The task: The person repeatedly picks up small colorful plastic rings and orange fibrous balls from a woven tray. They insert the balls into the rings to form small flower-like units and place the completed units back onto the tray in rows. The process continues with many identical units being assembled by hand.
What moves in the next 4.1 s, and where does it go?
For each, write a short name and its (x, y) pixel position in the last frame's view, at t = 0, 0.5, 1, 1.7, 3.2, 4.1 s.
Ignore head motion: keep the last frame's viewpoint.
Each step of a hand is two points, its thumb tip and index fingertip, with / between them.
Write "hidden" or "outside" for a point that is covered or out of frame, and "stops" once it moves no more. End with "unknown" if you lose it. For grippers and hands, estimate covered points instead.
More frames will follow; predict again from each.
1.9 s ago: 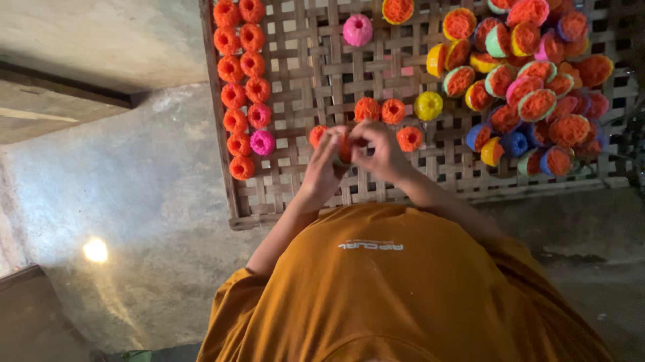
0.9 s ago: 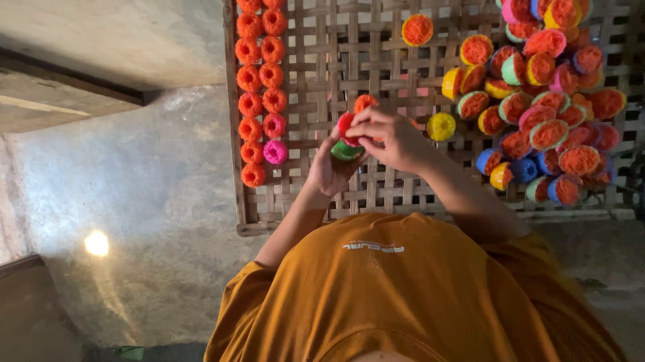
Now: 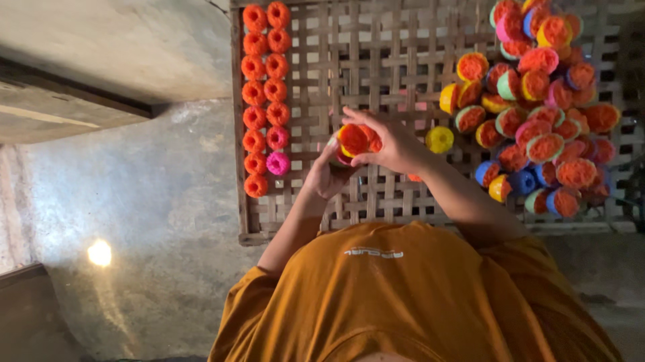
mint green plastic mold: (328, 160) (332, 153) (346, 159) (338, 157) (320, 158) (332, 146)
pink plastic mold: (344, 158) (346, 153) (357, 163) (342, 158) (330, 159) (341, 146)
yellow plastic mold: (352, 140) (359, 152) (362, 162) (348, 156) (335, 159) (345, 145)
yellow plastic mold: (450, 98) (450, 98) (413, 99) (353, 158) (339, 159) (349, 144)
yellow plastic mold: (469, 94) (469, 94) (469, 94) (469, 94) (343, 159) (352, 143)
yellow plastic mold: (472, 67) (472, 67) (472, 67) (472, 67) (472, 67) (359, 149)
left hand: (333, 141)/(349, 128) (349, 153)/(349, 139) (359, 173)/(351, 144) (355, 163)/(356, 143) (346, 171)/(323, 140) (356, 152)/(336, 128)
right hand: (356, 163)/(349, 112) (382, 134)/(378, 130) (406, 113)/(412, 73) (362, 169)/(359, 152) (385, 130)/(383, 124) (362, 173)/(358, 127)

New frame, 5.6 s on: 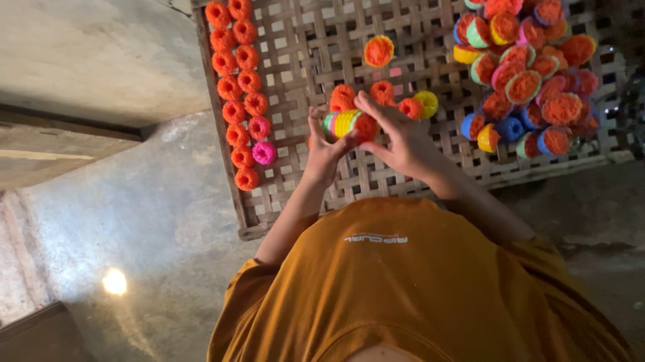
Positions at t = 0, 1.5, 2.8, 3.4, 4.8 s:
mint green plastic mold: (329, 126) (274, 110) (317, 116) (347, 81) hidden
pink plastic mold: (334, 125) (283, 109) (337, 113) (355, 90) hidden
yellow plastic mold: (339, 125) (288, 108) (347, 111) (362, 96) hidden
yellow plastic mold: (343, 125) (292, 107) (353, 110) hidden hidden
yellow plastic mold: (346, 124) (294, 105) (359, 108) hidden hidden
yellow plastic mold: (350, 124) (297, 104) (365, 107) hidden hidden
empty yellow plastic mold: (425, 105) hidden (417, 96) (417, 92) hidden
mint green plastic mold: hidden (309, 103) (371, 108) hidden hidden
blue plastic mold: (473, 126) hidden hidden hidden (371, 127)
left hand: (352, 134)/(322, 108) (310, 112)/(272, 97) (360, 127)/(334, 118) (364, 112)/(361, 79) (382, 121)/(372, 98)
right hand: (362, 148)/(362, 93) (341, 69)/(343, 33) (416, 110)/(416, 81) (410, 105)/(425, 71) outside

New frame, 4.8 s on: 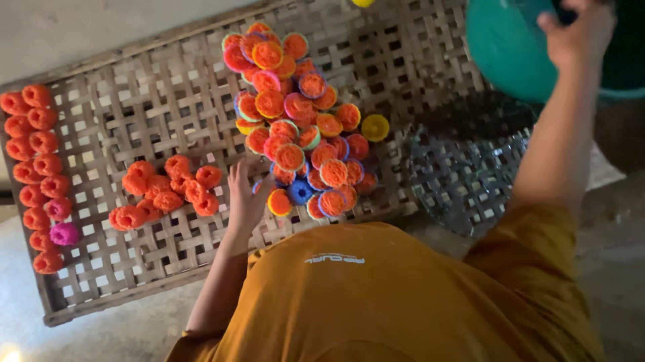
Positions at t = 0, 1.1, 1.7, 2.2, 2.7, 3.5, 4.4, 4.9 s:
large teal plastic basin: (549, 40) (471, 47) (374, 113) stops
blue plastic mold: (262, 187) (267, 177) (278, 177) (238, 202) (235, 197) (245, 193) (239, 200) (243, 187)
yellow plastic mold: (279, 202) (279, 202) (249, 206) (210, 216) (225, 202) (246, 189) (272, 199) (283, 203)
left hand: (272, 179)/(259, 159) (258, 195)/(244, 176) (298, 190)/(276, 164) (240, 200)/(251, 185) (239, 194)/(249, 177) (266, 201)/(242, 173) (232, 179)/(242, 170) (249, 181)/(250, 174)
right hand: (555, 9)/outside (480, 76)/(487, 63) (292, 213)/(290, 166) (256, 219)/(240, 176) (271, 182)/(270, 175) (267, 184)/(256, 165) (255, 201)/(254, 185) (264, 183)/(265, 177)

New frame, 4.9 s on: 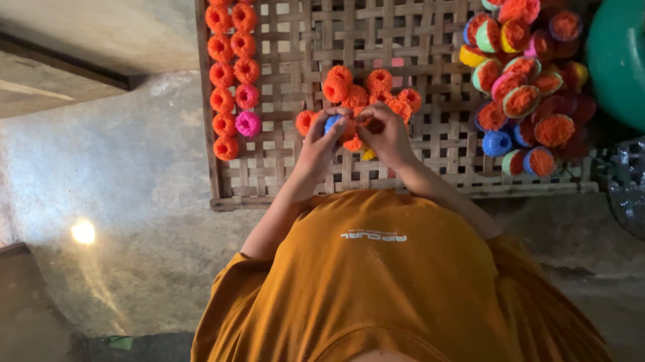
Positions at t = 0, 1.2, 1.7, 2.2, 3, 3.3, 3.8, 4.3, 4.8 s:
blue plastic mold: (335, 126) (365, 128) (349, 124) (333, 118) (333, 126) (333, 131) (338, 126) (339, 129) (353, 140)
yellow plastic mold: (369, 154) (375, 136) (357, 142) (343, 125) (340, 140) (341, 130) (346, 123) (347, 128) (345, 129)
mint green plastic mold: hidden (392, 119) (370, 129) (357, 117) (344, 132) (345, 130) (350, 121) (353, 127) (359, 154)
mint green plastic mold: hidden hidden (386, 104) (366, 90) (354, 130) (351, 133) (355, 131) (358, 130) hidden
mint green plastic mold: hidden hidden (396, 167) (396, 167) (396, 167) (395, 166) (393, 165) (396, 131) (374, 140)
pink plastic mold: hidden hidden hidden hidden hidden hidden hidden (381, 150) (382, 165)
left hand: (345, 121)/(346, 114) (372, 127)/(378, 116) (356, 119)/(365, 113) (343, 118)/(343, 105) (339, 124)/(351, 110) (348, 131)/(351, 116) (351, 129)/(347, 105) (360, 128)/(353, 115) (359, 136)/(375, 129)
right hand: (355, 128)/(359, 122) (400, 135)/(395, 99) (372, 144)/(375, 128) (401, 116)/(402, 108) (365, 116)/(370, 103) (360, 140)/(362, 129) (391, 173)/(389, 152) (415, 121)/(393, 117) (385, 127)/(377, 129)

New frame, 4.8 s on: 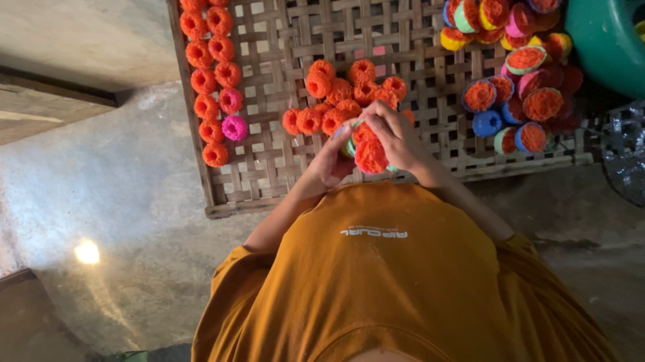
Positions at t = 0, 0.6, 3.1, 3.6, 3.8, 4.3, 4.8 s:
blue plastic mold: (340, 133) (323, 126) hidden hidden hidden hidden hidden
mint green plastic mold: (348, 147) (333, 123) hidden hidden hidden hidden hidden
mint green plastic mold: (361, 131) (345, 126) hidden hidden hidden hidden hidden
mint green plastic mold: hidden hidden (393, 149) (371, 118) (337, 107) (333, 105) hidden
pink plastic mold: (371, 156) (372, 135) hidden hidden hidden hidden hidden
yellow plastic mold: (453, 39) (453, 39) (453, 39) (453, 39) (453, 39) (420, 40) (362, 90)
mint green plastic mold: (466, 16) (466, 16) (466, 16) (466, 16) (466, 16) (433, 13) (348, 125)
yellow plastic mold: (494, 14) (494, 14) (494, 14) (494, 14) (494, 14) (409, 87) (340, 145)
left hand: (346, 128)/(362, 119) (337, 124)/(342, 110) (392, 168)/(399, 137) (363, 127)/(371, 101) (342, 122)/(334, 92) (337, 106)/(329, 86) (327, 112)/(351, 95)
right hand: (370, 116)/(363, 119) (366, 146)/(370, 111) (585, 55)/(599, 39) (369, 127)/(374, 120) (384, 111)/(384, 101) (415, 54)/(416, 23) (378, 115)/(375, 92)

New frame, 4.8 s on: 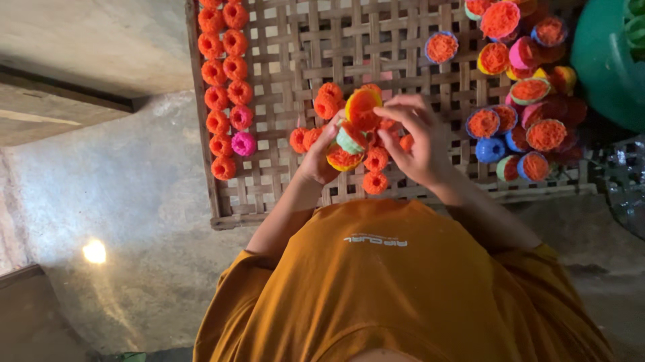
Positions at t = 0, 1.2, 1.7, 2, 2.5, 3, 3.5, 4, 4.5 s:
mint green plastic mold: hidden hidden (349, 145) (357, 127) (352, 131) (338, 128) (370, 159) (355, 138) (347, 115)
yellow plastic mold: (364, 107) (374, 137) (401, 131) (373, 156) (384, 150) (425, 141) (400, 161) (400, 142) (416, 128)
mint green plastic mold: (351, 139) (357, 161) (376, 166) (387, 169) (405, 174) (422, 178) (381, 158) (366, 142) (364, 141)
yellow plastic mold: (344, 158) (344, 175) (344, 164) (353, 154) (362, 139) (346, 127) (353, 133) (360, 140) (359, 141)
left hand: (332, 126)/(356, 111) (347, 144)/(370, 133) (338, 130)/(360, 122) (349, 124)/(355, 108) (351, 128)/(365, 123) (354, 132)/(346, 112) (366, 143)/(384, 134) (358, 138)/(364, 125) (356, 127)/(361, 111)
right hand: (381, 130)/(378, 109) (374, 160)/(380, 137) (384, 142)/(381, 131) (356, 174)/(359, 137) (365, 154)/(368, 136) (405, 153)/(419, 119) (378, 180)/(379, 137) (377, 141)/(386, 135) (402, 124)/(402, 115)

